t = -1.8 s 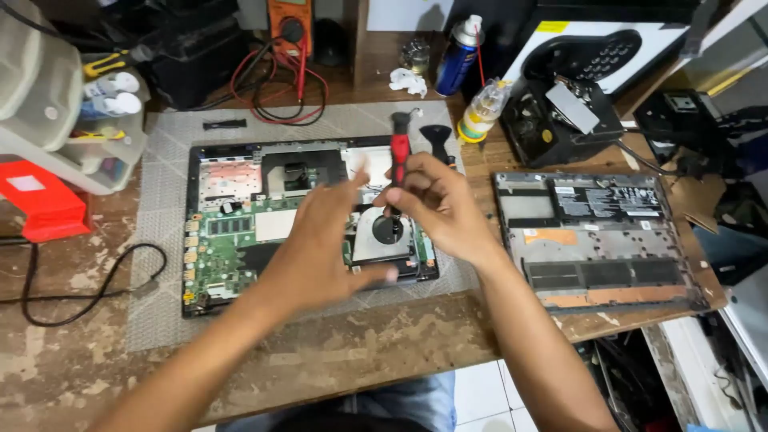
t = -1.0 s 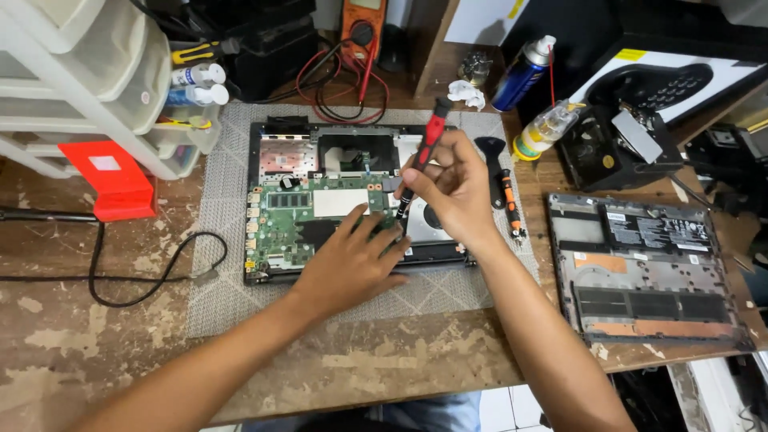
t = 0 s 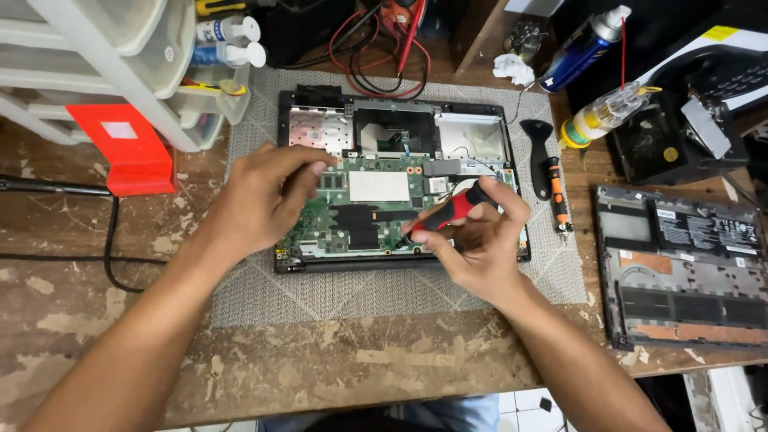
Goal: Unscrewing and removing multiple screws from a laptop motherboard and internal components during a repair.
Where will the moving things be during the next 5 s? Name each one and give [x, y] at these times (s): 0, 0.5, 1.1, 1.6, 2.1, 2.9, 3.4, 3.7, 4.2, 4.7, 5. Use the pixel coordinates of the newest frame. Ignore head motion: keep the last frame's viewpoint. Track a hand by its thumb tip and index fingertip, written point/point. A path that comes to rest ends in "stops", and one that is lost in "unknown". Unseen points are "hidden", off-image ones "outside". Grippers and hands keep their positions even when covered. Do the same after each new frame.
red and black screwdriver: [442, 215] [426, 222] [409, 245] [412, 239] [410, 233] [423, 225] [422, 222] [429, 226] [426, 224] [429, 223] [429, 229]
left hand: [321, 170]/[336, 167] [321, 174]/[341, 171] [351, 199]/[362, 193] [343, 191]/[353, 187] [369, 244]/[383, 217] [370, 236]/[376, 223] [370, 238]/[375, 228] [370, 231]/[373, 223] [364, 218]/[372, 209] [365, 221]/[372, 216] [362, 221]/[371, 218]
right hand: [420, 239]/[484, 177] [407, 240]/[457, 186] [401, 254]/[404, 220] [413, 251]/[424, 220] [411, 246]/[422, 199] [418, 243]/[438, 191] [409, 239]/[434, 193] [411, 243]/[447, 197] [420, 242]/[445, 185] [415, 240]/[452, 188] [407, 253]/[446, 190]

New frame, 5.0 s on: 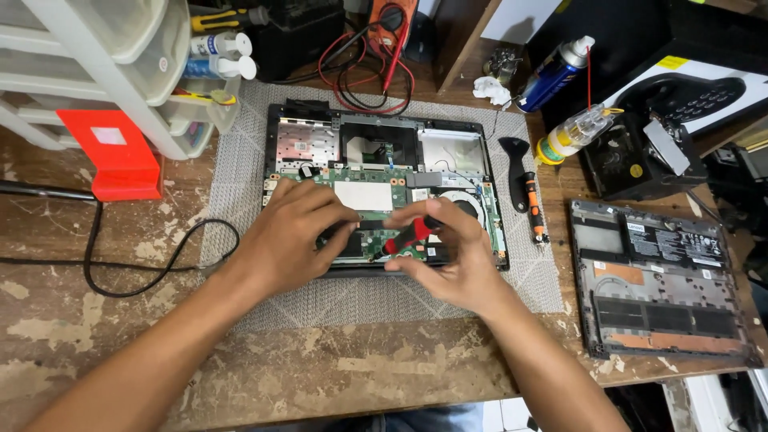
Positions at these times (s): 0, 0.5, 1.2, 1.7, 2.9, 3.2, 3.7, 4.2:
red and black screwdriver: [409, 234] [409, 232] [410, 235] [453, 207] [620, 149] [635, 151] [612, 171] [542, 187]
left hand: [346, 227]/[355, 224] [325, 197]/[340, 194] [341, 219]/[357, 217] [357, 240]/[364, 230] [535, 239]/[535, 235] [551, 249]/[558, 230] [479, 244]/[458, 243] [469, 262]/[465, 208]
right hand: [389, 258]/[425, 196] [405, 248]/[424, 194] [407, 248]/[424, 196] [447, 222]/[503, 158] [605, 161]/[654, 115] [619, 160]/[658, 123] [586, 174]/[627, 124] [535, 195]/[528, 166]

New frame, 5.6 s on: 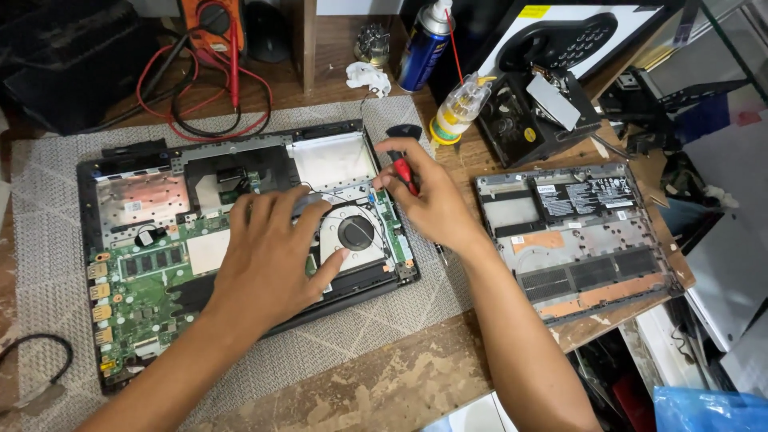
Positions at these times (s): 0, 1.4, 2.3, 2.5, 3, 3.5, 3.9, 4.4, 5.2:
red and black screwdriver: [406, 175] [391, 201] [377, 225] [373, 227] [375, 220] [383, 208] stops
left hand: [343, 254]/[325, 205] [351, 249]/[335, 257] [289, 313]/[293, 235] [291, 301]/[291, 246] [232, 257]/[245, 225] [197, 253]/[186, 237] [171, 242]/[175, 240] [173, 234]/[181, 231] [135, 239]/[146, 243]
right hand: [387, 183]/[376, 151] [370, 223]/[384, 225] [368, 293]/[362, 221] [381, 305]/[364, 217] [374, 270]/[359, 225] [370, 228]/[370, 217] [372, 226]/[371, 215] stops

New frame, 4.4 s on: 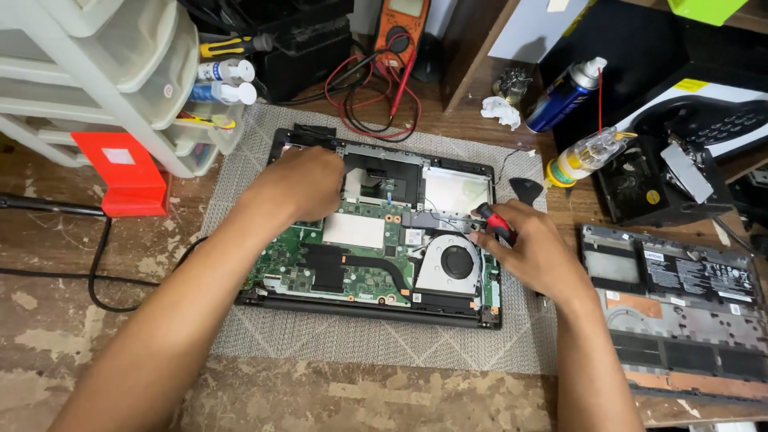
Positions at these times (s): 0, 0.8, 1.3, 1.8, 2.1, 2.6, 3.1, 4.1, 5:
red and black screwdriver: [497, 222] [494, 223] [493, 223] [493, 224] [492, 223] [496, 221] [499, 210] [481, 242] [460, 249]
left hand: [326, 196]/[327, 197] [306, 191]/[305, 197] [313, 191]/[314, 199] [313, 193]/[316, 198] [322, 191]/[319, 192] [319, 328]/[368, 213] [331, 333]/[365, 203] [274, 195]/[257, 204] [252, 205]/[259, 202]
right hand: [482, 240]/[482, 226] [481, 242]/[481, 225] [481, 241]/[483, 222] [476, 240]/[477, 222] [476, 240]/[477, 222] [478, 238]/[480, 222] [484, 219]/[486, 208] [453, 250]/[478, 255] [441, 265]/[439, 240]

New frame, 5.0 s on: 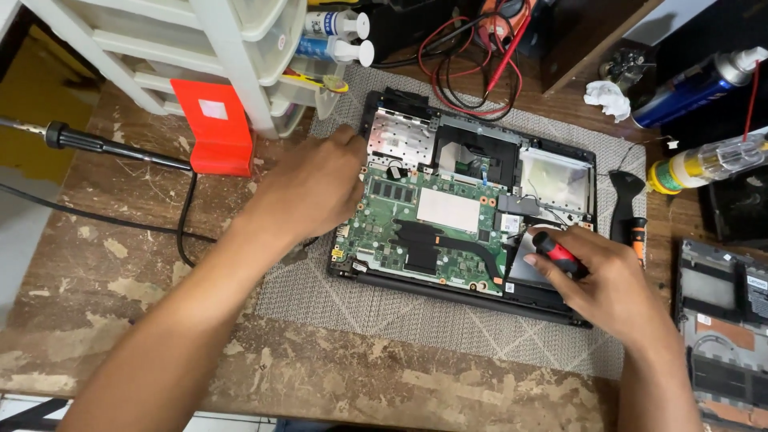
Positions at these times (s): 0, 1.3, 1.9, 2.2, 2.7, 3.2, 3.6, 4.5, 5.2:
left hand: [341, 178]/[347, 176] [346, 304]/[327, 212] [343, 301]/[356, 177] [339, 298]/[348, 181] [341, 301]/[350, 179] [341, 298]/[354, 172] [334, 289]/[365, 171] [345, 171]/[355, 192] [331, 169]/[359, 180]
right hand: [534, 267]/[533, 239] [532, 267]/[531, 238] [530, 269]/[532, 245] [529, 267]/[532, 244] [530, 267]/[530, 237] [529, 269]/[530, 234] [531, 267]/[533, 239] [543, 260]/[555, 255] [542, 264]/[550, 247]

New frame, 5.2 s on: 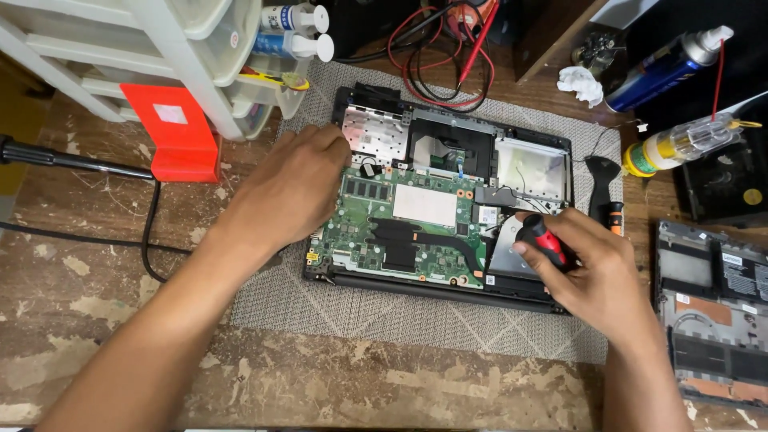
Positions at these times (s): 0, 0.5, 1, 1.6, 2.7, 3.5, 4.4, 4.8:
opened laptop with exposed motherboard: [444, 204] [444, 204] [444, 204] [444, 204] [438, 206] [461, 232] stops
left hand: [302, 170]/[331, 179] [299, 176]/[337, 168] [364, 215]/[354, 174] [359, 181]/[345, 168] [303, 278]/[359, 135] [361, 227]/[381, 191] [372, 201]/[371, 200] [343, 247]/[339, 223]

